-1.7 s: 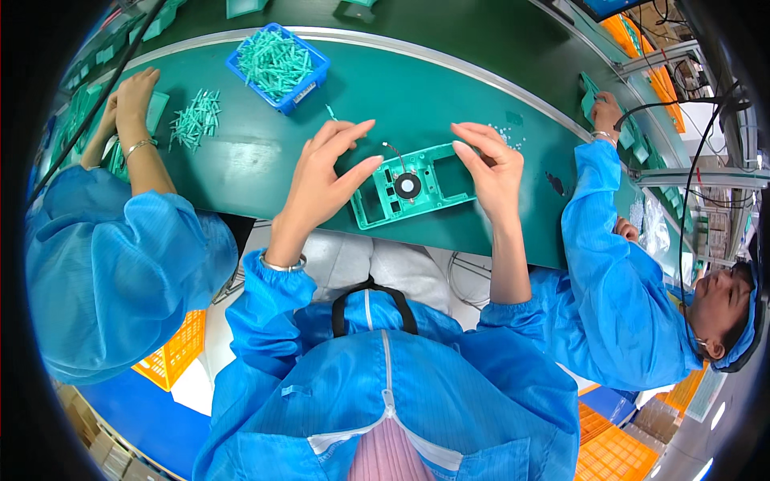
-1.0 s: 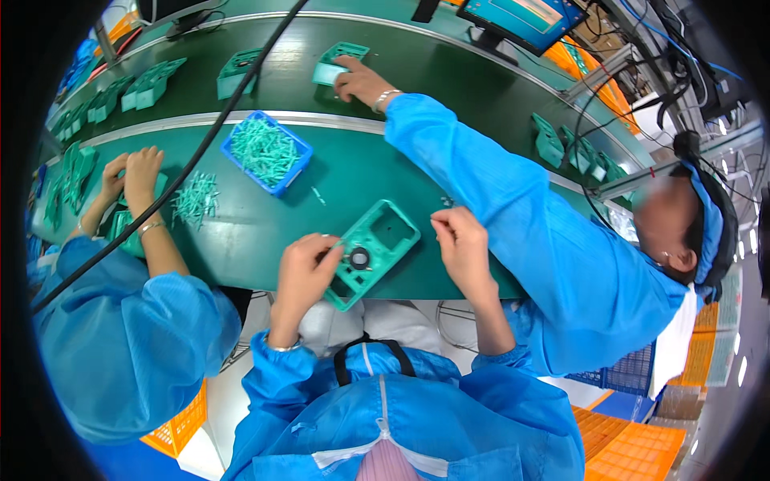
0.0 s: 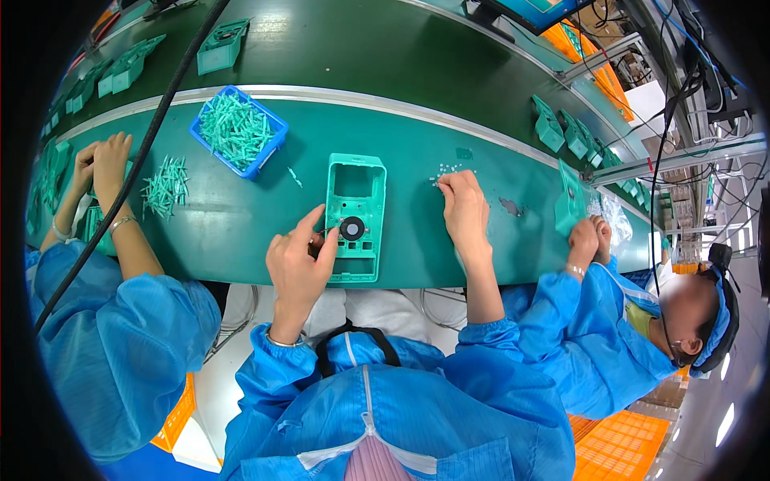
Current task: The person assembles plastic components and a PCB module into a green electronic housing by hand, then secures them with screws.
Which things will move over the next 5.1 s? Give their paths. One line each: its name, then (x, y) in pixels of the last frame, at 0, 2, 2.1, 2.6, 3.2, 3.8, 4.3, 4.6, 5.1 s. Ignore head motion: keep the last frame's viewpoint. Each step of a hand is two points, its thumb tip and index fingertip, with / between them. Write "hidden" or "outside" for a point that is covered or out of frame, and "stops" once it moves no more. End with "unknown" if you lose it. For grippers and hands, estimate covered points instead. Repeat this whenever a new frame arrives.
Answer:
left hand: (332, 233)/(323, 209) (345, 237)/(340, 218) (345, 237)/(339, 218) (344, 235)/(339, 218) (343, 236)/(338, 217) (342, 235)/(339, 217) (344, 237)/(339, 220) (346, 238)/(341, 219) (337, 236)/(334, 219)
right hand: (444, 185)/(444, 183) (353, 224)/(348, 214) (353, 225)/(347, 214) (354, 230)/(344, 215) (350, 221)/(347, 215) (349, 215)/(347, 212) (353, 220)/(347, 213) (356, 233)/(348, 218) (464, 186)/(465, 180)

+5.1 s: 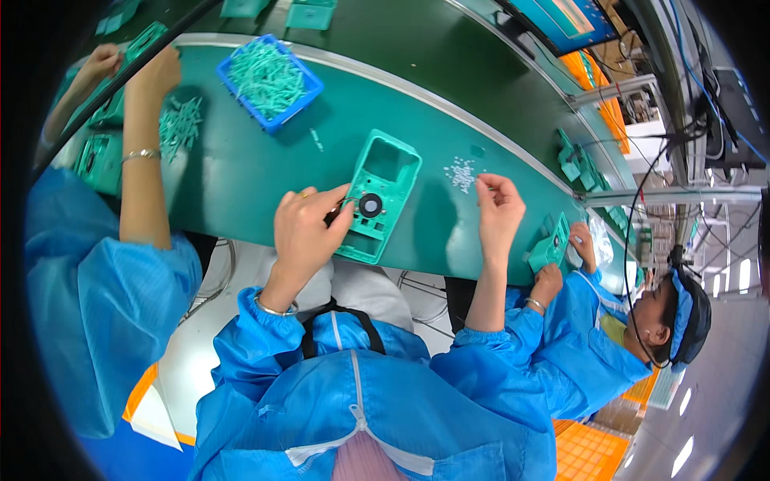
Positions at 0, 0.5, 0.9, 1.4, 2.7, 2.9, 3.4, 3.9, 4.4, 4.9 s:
green plastic housing with speaker: (375, 197) (368, 194) (370, 193) (370, 193) (400, 201) (394, 218) (396, 245) (398, 248) (403, 245) (437, 105)
left hand: (350, 206)/(350, 189) (338, 204)/(342, 187) (341, 204)/(343, 188) (343, 202)/(345, 187) (390, 169)/(402, 148) (365, 194)/(369, 179) (363, 237)/(370, 228) (363, 239)/(370, 229) (362, 235)/(371, 225) (405, 101)/(407, 99)
right hand: (476, 182)/(478, 176) (462, 183)/(462, 181) (456, 188)/(458, 186) (454, 184)/(455, 183) (422, 230)/(424, 229) (433, 218)/(434, 216) (418, 219)/(420, 217) (416, 226)/(416, 218) (457, 229)/(451, 209) (434, 258)/(438, 246)

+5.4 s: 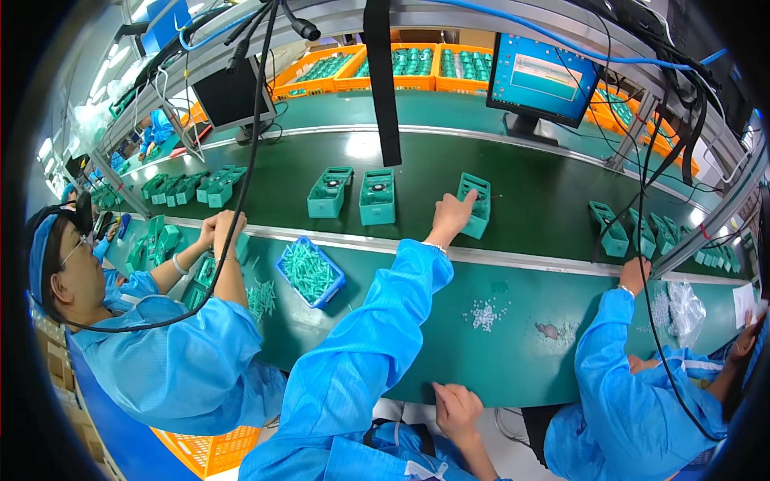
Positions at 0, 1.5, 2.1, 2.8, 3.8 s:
green plastic housing with speaker: (328, 192) (328, 192) (340, 188) (395, 363) (402, 310)
left hand: (469, 193)/(449, 200) (388, 266)/(384, 292) (394, 268)/(394, 291) (392, 328)/(397, 305) (361, 311)/(361, 303)
right hand: (438, 393)/(435, 386) (379, 223)/(365, 186) (367, 227)/(370, 208) (456, 384)/(443, 379) (458, 351)/(446, 342)

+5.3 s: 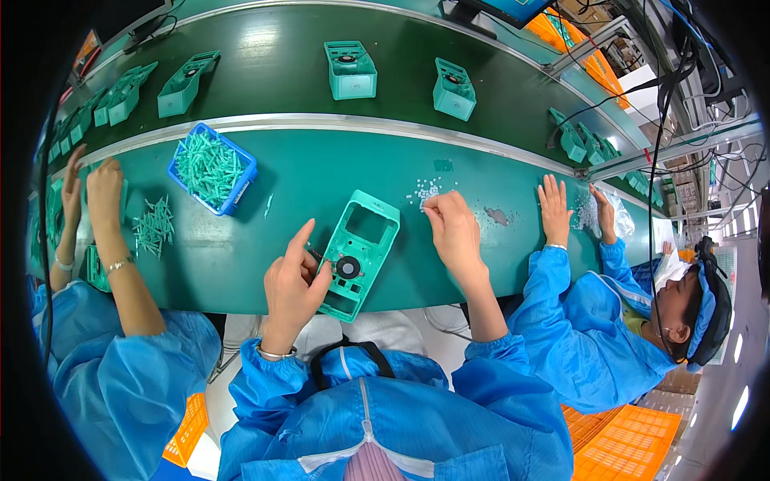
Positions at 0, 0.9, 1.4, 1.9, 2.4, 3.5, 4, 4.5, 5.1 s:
green plastic housing with speaker: (355, 256) (362, 256) (358, 258) (362, 254) (360, 255) (363, 252) (367, 250) (367, 252) (351, 239)
left hand: (324, 265)/(313, 222) (333, 266)/(321, 226) (332, 269)/(322, 232) (332, 265)/(323, 228) (332, 266)/(322, 230) (336, 269)/(330, 241) (341, 268)/(336, 247) (340, 265)/(338, 251) (326, 254)/(318, 242)
right hand: (429, 210)/(430, 207) (431, 219)/(429, 215) (436, 213)/(439, 211) (423, 207)/(423, 204) (419, 209)/(420, 206) (346, 259)/(346, 253) (352, 261)/(348, 253) (372, 253)/(360, 239) (429, 205)/(428, 202)

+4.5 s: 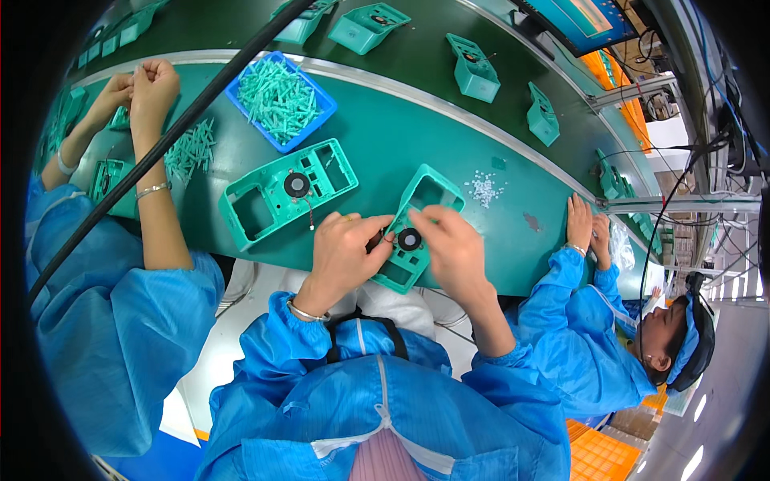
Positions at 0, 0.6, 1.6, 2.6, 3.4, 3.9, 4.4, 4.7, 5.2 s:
green plastic housing with speaker: (415, 228) (399, 212) (406, 214) (425, 206) (429, 235) (432, 236) (430, 239) (436, 231) (464, 187)
left hand: (388, 235)/(388, 221) (373, 222)/(370, 208) (381, 227)/(379, 209) (416, 164)/(433, 148) (398, 225)/(398, 219) (401, 225)/(402, 224) (401, 223)/(400, 230) (401, 223)/(397, 229) (410, 234)/(411, 210)
right hand: (425, 231)/(418, 214) (476, 197)/(476, 195) (474, 209)/(474, 204) (446, 240)/(447, 235) (447, 211)/(451, 210) (446, 211)/(448, 208) (442, 230)/(443, 227) (479, 237)/(480, 214) (438, 257)/(453, 239)

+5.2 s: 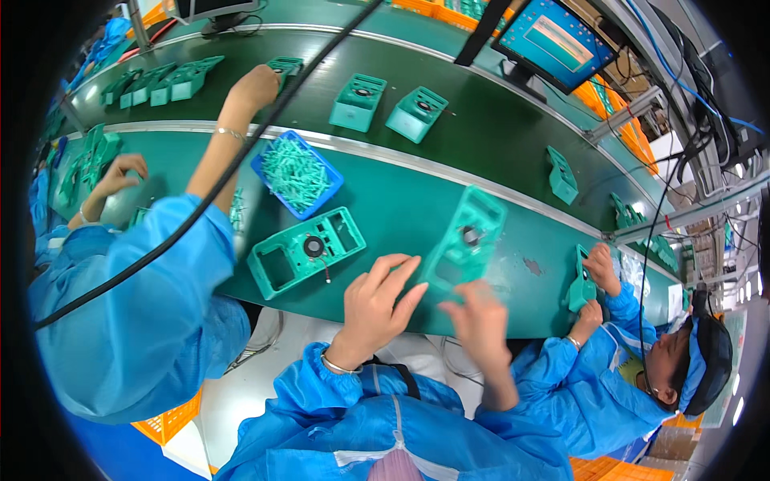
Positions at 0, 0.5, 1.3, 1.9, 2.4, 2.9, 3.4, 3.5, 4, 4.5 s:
green plastic housing with speaker: (466, 240) (506, 135) (522, 148) stops
green plastic housing with speaker: (307, 251) (307, 251) (405, 263) (406, 272) (406, 275) (405, 273) (388, 258) (394, 264) (408, 285) (418, 279)
small translucent plastic part: hidden hidden hidden hidden hidden (351, 160) (451, 265) (454, 274) (461, 290) (451, 276)
left hand: (416, 283)/(415, 263) (312, 286)/(307, 269) (391, 295)/(386, 291) (392, 309)/(394, 297) (387, 307)/(390, 298) (385, 308)/(383, 304) (409, 307)/(403, 301) (420, 313)/(415, 302) (409, 261)/(429, 236) (411, 270)/(411, 259)
right hand: (445, 305)/(458, 288) (508, 157)/(510, 146) (473, 304)/(481, 277) (357, 191)/(356, 183) (340, 164)/(341, 162) (354, 158)/(352, 159) (457, 267)/(452, 258) (457, 278)/(454, 267) (459, 295)/(460, 289) (453, 281)/(455, 275)

